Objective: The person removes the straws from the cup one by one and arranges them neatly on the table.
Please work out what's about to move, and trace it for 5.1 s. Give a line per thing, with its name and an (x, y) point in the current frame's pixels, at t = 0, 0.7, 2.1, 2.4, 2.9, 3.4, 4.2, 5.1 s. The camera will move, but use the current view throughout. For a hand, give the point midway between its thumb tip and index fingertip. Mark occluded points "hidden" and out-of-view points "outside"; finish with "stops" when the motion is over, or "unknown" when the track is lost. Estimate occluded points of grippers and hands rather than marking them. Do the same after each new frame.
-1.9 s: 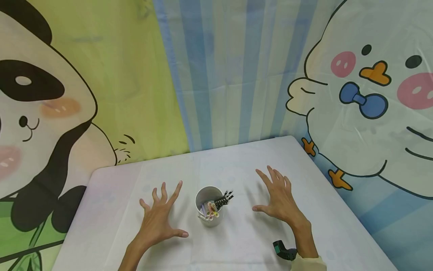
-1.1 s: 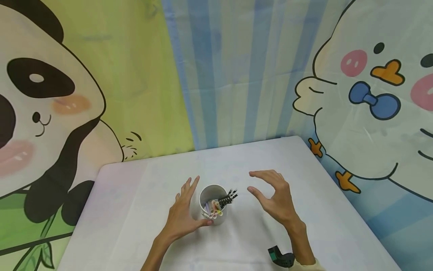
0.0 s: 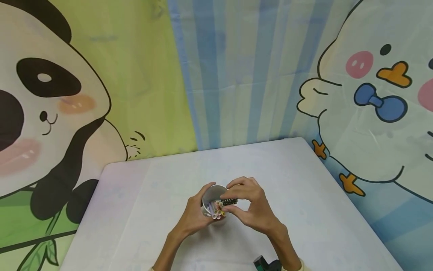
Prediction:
black-and-white striped straw: hidden hidden (223, 197) (225, 193) (227, 190) (228, 185) (238, 170) (242, 159)
right hand: (220, 205) (217, 204) (222, 186) (224, 181) (227, 176) (230, 170) (244, 154) (242, 145)

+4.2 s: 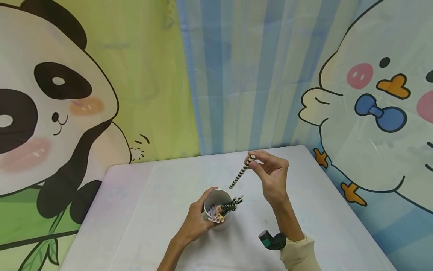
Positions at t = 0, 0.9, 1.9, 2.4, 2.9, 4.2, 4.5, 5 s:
black-and-white striped straw: (241, 173) (244, 164) (245, 159) (249, 159) (252, 161) (249, 164) stops
right hand: (246, 158) (245, 150) (234, 151) (232, 156) (230, 161) (227, 166) stops

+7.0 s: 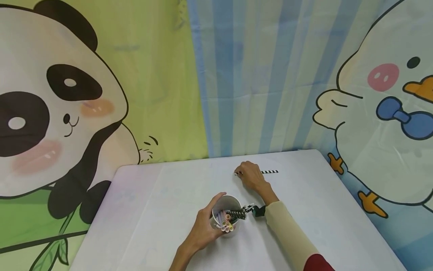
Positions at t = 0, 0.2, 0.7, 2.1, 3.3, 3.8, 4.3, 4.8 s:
right hand: (234, 174) (234, 174) (234, 174) (236, 169) (232, 199) (228, 213) (226, 219) (223, 213)

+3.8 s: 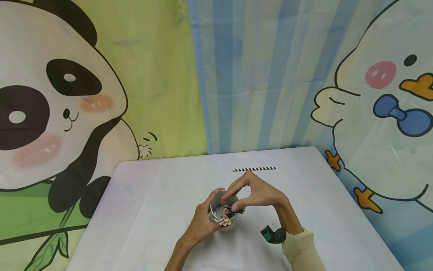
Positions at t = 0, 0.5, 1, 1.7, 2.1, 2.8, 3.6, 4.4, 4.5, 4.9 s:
orange-and-white striped straw: (225, 212) (225, 211) (225, 209) (224, 194) (229, 184) (244, 167) (254, 165) (255, 170) stops
right hand: (226, 207) (224, 214) (221, 207) (224, 182) (232, 168) (250, 150) (256, 149) (252, 153) (252, 154) (247, 159)

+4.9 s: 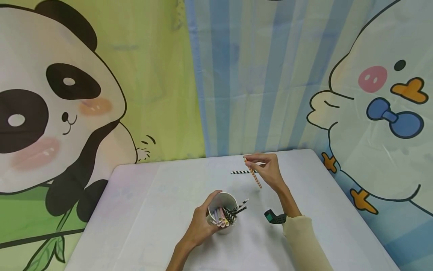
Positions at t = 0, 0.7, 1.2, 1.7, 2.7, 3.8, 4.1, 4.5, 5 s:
right hand: (245, 161) (239, 170) (237, 176) (235, 179) stops

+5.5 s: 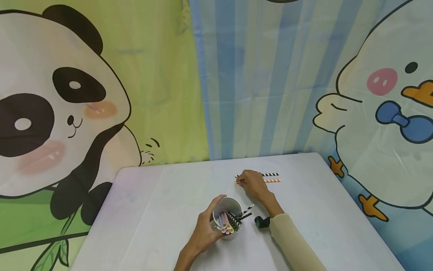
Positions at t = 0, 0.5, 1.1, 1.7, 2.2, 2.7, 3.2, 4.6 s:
yellow-and-white striped straw: (231, 229) (231, 229) (231, 229) (231, 229) (231, 229) (231, 229) (230, 229) (218, 236)
right hand: (237, 183) (237, 180) (242, 171) (247, 185) (236, 221) (229, 234) (227, 233) (216, 241)

